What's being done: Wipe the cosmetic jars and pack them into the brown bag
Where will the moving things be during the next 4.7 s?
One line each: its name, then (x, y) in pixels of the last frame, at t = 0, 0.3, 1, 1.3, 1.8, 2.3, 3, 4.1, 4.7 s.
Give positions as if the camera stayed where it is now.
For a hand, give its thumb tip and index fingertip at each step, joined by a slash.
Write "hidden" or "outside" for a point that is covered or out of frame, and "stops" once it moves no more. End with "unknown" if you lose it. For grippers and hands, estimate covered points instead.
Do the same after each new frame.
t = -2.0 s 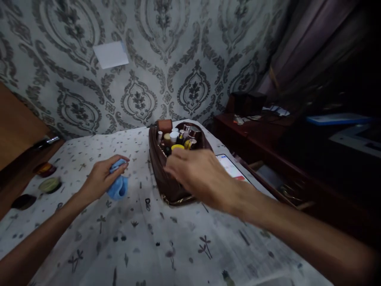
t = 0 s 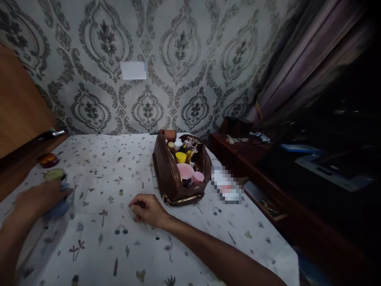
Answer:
blue cloth: hidden (83, 189) (111, 197) (126, 201) (128, 200) (135, 190) (134, 190) (138, 194) (132, 188)
small black jar: hidden hidden hidden (126, 197) (122, 191) (130, 198) (139, 192) (133, 199) (128, 198)
right hand: (131, 208)/(128, 209) (131, 207)/(130, 207) (128, 205)/(130, 204) (135, 201)/(136, 181) (134, 197)/(138, 182) (133, 200)/(137, 189) (136, 201)/(141, 186) (138, 201)/(138, 188) (133, 204)/(136, 189)

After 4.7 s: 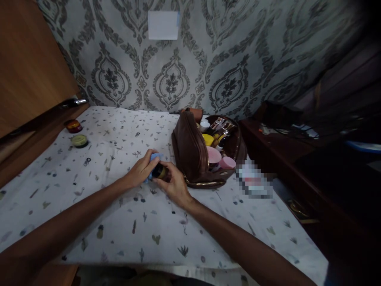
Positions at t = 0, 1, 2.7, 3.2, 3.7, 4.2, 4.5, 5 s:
blue cloth: (153, 163) (151, 176) (193, 129) (200, 147) (199, 153) (199, 155) (203, 148) (209, 143)
small black jar: (158, 171) (162, 167) (210, 134) hidden hidden hidden hidden hidden
large pink-lidded jar: (213, 156) (213, 156) (212, 152) (217, 149) (218, 148) (215, 149) (217, 150) (212, 152)
left hand: (159, 156)/(159, 157) (164, 162)/(160, 173) (212, 138)/(204, 131) (202, 157)/(192, 147) (204, 164)/(193, 151) (202, 165)/(193, 153) (205, 151)/(198, 154) (212, 145)/(204, 149)
right hand: (153, 179)/(157, 165) (154, 175)/(158, 159) (218, 162)/(206, 154) (223, 157)/(213, 147) (222, 156)/(212, 146) (219, 158)/(211, 144) (220, 157)/(212, 143) (213, 160)/(210, 152)

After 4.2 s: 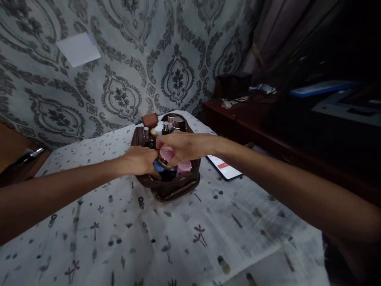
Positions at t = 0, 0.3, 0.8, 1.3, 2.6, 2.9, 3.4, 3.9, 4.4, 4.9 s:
blue cloth: (158, 166) (152, 162) (150, 158) (148, 134) (103, 132) (80, 178) (66, 195) (51, 212) (119, 208) (108, 201)
small green jar: (40, 200) (40, 200) (40, 200) (40, 200) (40, 200) (40, 200) (40, 200) (90, 193) (137, 188) (132, 188)
left hand: (161, 178)/(154, 165) (152, 166)/(151, 169) (150, 160)/(151, 164) (151, 141)/(154, 138) (122, 116)/(124, 118) (87, 163)/(90, 161) (65, 188)/(70, 179) (44, 196)/(42, 192) (120, 186)/(126, 177) (103, 182)/(114, 182)
right hand: (169, 166)/(160, 154) (170, 165)/(161, 152) (167, 170)/(163, 161) (169, 134)/(166, 137) unknown

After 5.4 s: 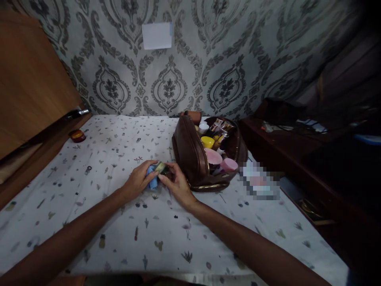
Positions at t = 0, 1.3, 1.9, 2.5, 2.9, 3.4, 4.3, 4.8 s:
blue cloth: (152, 176) (144, 179) (152, 177) (147, 178) (155, 179) (147, 176) (145, 176) (144, 169)
small green jar: (161, 168) (153, 183) (161, 174) (159, 176) (162, 174) (159, 180) (161, 175) (161, 172)
left hand: (157, 170)/(158, 164) (150, 160)/(149, 171) (164, 186)/(162, 165) (152, 164)/(155, 171) (166, 189)/(164, 164) (157, 170)/(159, 172) (154, 165)/(155, 167) (139, 159)/(157, 154)
right hand: (158, 175)/(163, 165) (150, 193)/(149, 177) (160, 173)/(162, 173) (152, 186)/(158, 171) (161, 174)/(162, 173) (160, 175)/(161, 174) (155, 183)/(157, 173) (155, 184)/(157, 170)

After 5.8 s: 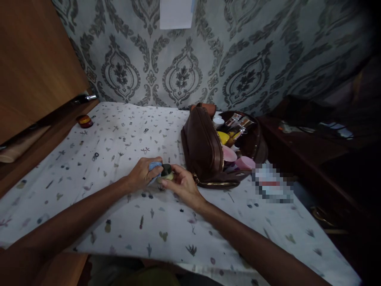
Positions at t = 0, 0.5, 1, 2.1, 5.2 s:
blue cloth: (155, 170) (160, 170) (158, 167) (213, 135) hidden
small green jar: (167, 173) (168, 178) (170, 172) (263, 99) hidden
brown cosmetic bag: (223, 149) (223, 149) (223, 149) (232, 154) hidden
left hand: (165, 164)/(155, 172) (170, 168)/(165, 169) (173, 172)/(170, 164) (217, 139)/(220, 137) unknown
right hand: (159, 184)/(164, 172) (162, 183)/(165, 171) (161, 182)/(167, 166) (249, 107)/(262, 95) (213, 127)/(205, 122)

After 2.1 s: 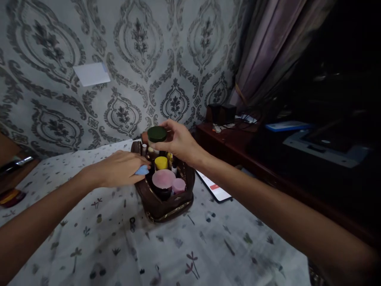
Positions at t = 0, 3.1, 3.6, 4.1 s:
blue cloth: (142, 170) hidden (138, 181) hidden
right hand: (150, 144)/(157, 132) (151, 156)/(145, 153) (151, 152)/(144, 149) (150, 153)/(144, 151)

